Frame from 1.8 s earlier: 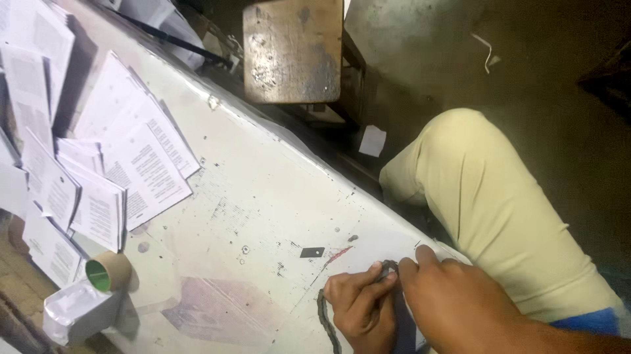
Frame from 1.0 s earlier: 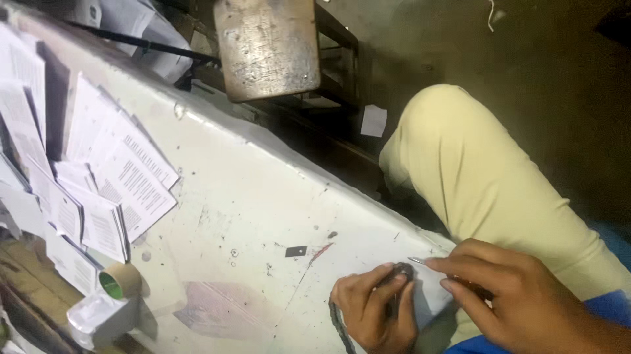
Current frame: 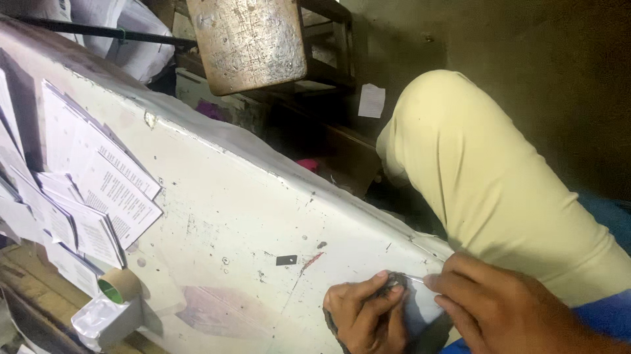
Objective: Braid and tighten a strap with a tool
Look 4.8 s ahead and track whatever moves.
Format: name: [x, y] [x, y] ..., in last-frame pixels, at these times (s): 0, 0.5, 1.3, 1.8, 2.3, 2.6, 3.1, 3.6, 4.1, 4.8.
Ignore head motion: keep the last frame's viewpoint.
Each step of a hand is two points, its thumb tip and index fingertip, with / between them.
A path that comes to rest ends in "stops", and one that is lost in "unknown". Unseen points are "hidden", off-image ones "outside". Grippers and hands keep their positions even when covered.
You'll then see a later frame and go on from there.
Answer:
black chain-like strap: [383, 289] [374, 301] outside outside outside outside outside outside outside outside
small screwdriver: [426, 281] [450, 285] [457, 202] hidden hidden hidden outside hidden hidden hidden
left hand: [402, 282]/[400, 295] [405, 296]/[393, 300] outside outside outside outside outside outside outside outside
right hand: [439, 302]/[426, 286] [447, 295]/[438, 281] [409, 241]/[432, 240] [343, 294]/[359, 283] [345, 235]/[353, 235] outside outside outside outside outside

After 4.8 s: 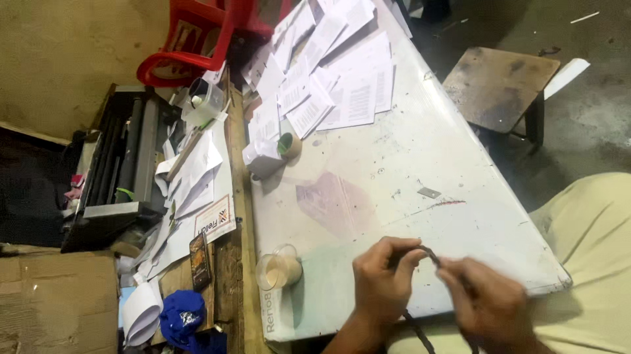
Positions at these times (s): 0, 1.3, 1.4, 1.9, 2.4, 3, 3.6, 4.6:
black chain-like strap: [428, 270] [440, 283] [438, 280] [444, 278] [432, 287] [425, 302] [444, 306] [455, 290]
small screwdriver: hidden hidden hidden hidden [486, 252] [477, 268] [495, 285] hidden
left hand: [424, 255]/[422, 252] [435, 276]/[431, 268] [428, 267]/[425, 262] [424, 256]/[422, 253] [415, 257]/[412, 250] [413, 269]/[406, 263] [431, 288]/[425, 281] [435, 270]/[439, 270]
right hand: [451, 266]/[450, 265] [455, 267]/[465, 279] [454, 275]/[462, 281] [459, 259]/[458, 261] [452, 267]/[452, 268] [456, 289]/[447, 287] [469, 303]/[463, 297] [468, 311]/[466, 314]

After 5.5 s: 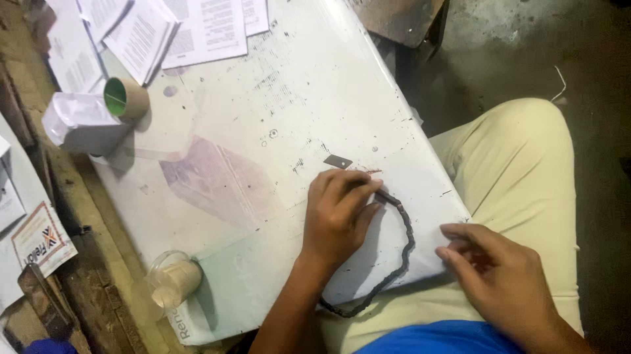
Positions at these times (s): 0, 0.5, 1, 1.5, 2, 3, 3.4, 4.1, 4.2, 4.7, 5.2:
black chain-like strap: [389, 251] [383, 270] [315, 266] [374, 230] [383, 210] [357, 214] [351, 216] [345, 222] stops
small screwdriver: hidden hidden hidden [474, 222] [466, 252] [425, 243] [423, 247] [421, 255] [422, 248] [421, 254] [425, 246]
left hand: [377, 197]/[377, 183] [366, 237]/[357, 235] unknown
right hand: [442, 255]/[443, 231] [392, 257]/[398, 242] [360, 306]/[353, 291] [461, 256]/[471, 232] [468, 267]/[450, 234] [441, 261]/[422, 250] [440, 276]/[423, 256] [440, 282]/[424, 264] [441, 273]/[426, 254] [441, 279]/[424, 261] [444, 269]/[427, 249]

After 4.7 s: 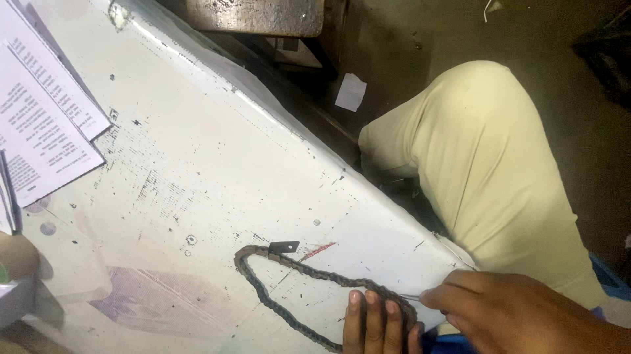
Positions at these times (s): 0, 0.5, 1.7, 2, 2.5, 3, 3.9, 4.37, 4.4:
black chain-like strap: [323, 295] [325, 295] [309, 299] [329, 287] [342, 306] [339, 306] [359, 308] [350, 303] [350, 303]
small screwdriver: [419, 299] [420, 299] [437, 298] [442, 298] [438, 306] [455, 313] [448, 305] [436, 299] [436, 299]
left hand: [416, 329]/[391, 302] [416, 330]/[391, 302] [413, 326]/[398, 303] [413, 334]/[392, 300] [431, 319]/[391, 315] [416, 318]/[390, 313] [419, 310]/[424, 309] [414, 310]/[419, 311] [413, 311]/[419, 310]
right hand: [451, 326]/[425, 308] [450, 324]/[424, 305] [383, 315]/[375, 301] [453, 311]/[430, 304] [442, 319]/[428, 302] [461, 325]/[449, 310] [457, 323]/[446, 311] [456, 320]/[449, 312] [456, 320]/[451, 313]

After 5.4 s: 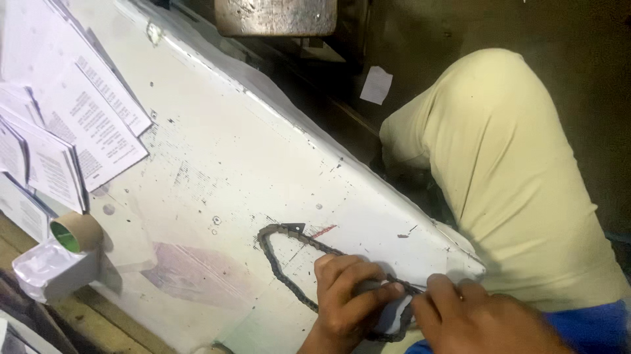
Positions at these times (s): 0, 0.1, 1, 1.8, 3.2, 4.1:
black chain-like strap: [330, 278] [331, 281] [346, 306] [333, 341] outside outside
small screwdriver: [422, 289] [420, 290] [428, 293] [421, 292] [391, 336] [386, 304]
left hand: [391, 290]/[398, 286] [387, 294]/[399, 289] [405, 295]/[402, 305] outside outside outside
right hand: [441, 305]/[445, 319] [438, 305]/[442, 321] [438, 312]/[435, 304] [428, 332]/[426, 321] [387, 353]/[387, 353] [378, 333]/[381, 343]

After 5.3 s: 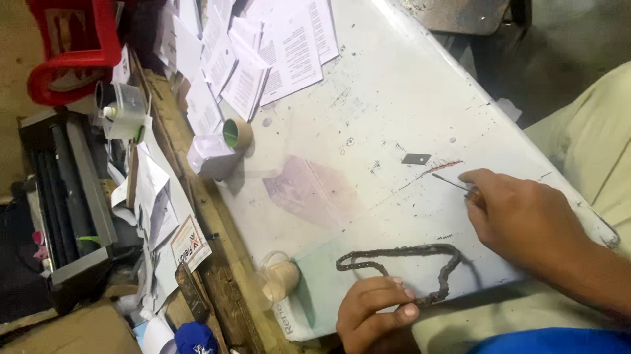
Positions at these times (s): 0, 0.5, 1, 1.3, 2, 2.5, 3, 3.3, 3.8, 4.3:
black chain-like strap: [404, 267] [382, 281] [410, 301] [437, 258] [485, 214] [489, 216] [488, 218] [493, 220] [486, 218] [469, 248]
small screwdriver: [463, 189] [472, 254] [453, 284] [464, 260] [539, 238] [514, 238] [518, 236] [513, 242] [505, 239] hidden
left hand: [403, 311]/[413, 310] [382, 340]/[398, 331] [393, 303]/[383, 299] [416, 246]/[412, 244] [482, 207]/[486, 204] [486, 206]/[494, 206] [491, 210]/[493, 206] [494, 213]/[493, 208] [490, 211]/[491, 208] [482, 211]/[478, 212]
right hand: [475, 202]/[470, 185] [444, 287]/[444, 262] [432, 310]/[435, 296] [448, 279]/[457, 266] [544, 256]/[534, 243] [531, 266]/[507, 239] [532, 261]/[513, 241] [529, 275]/[535, 275] [527, 269]/[516, 262] [514, 249]/[507, 261]

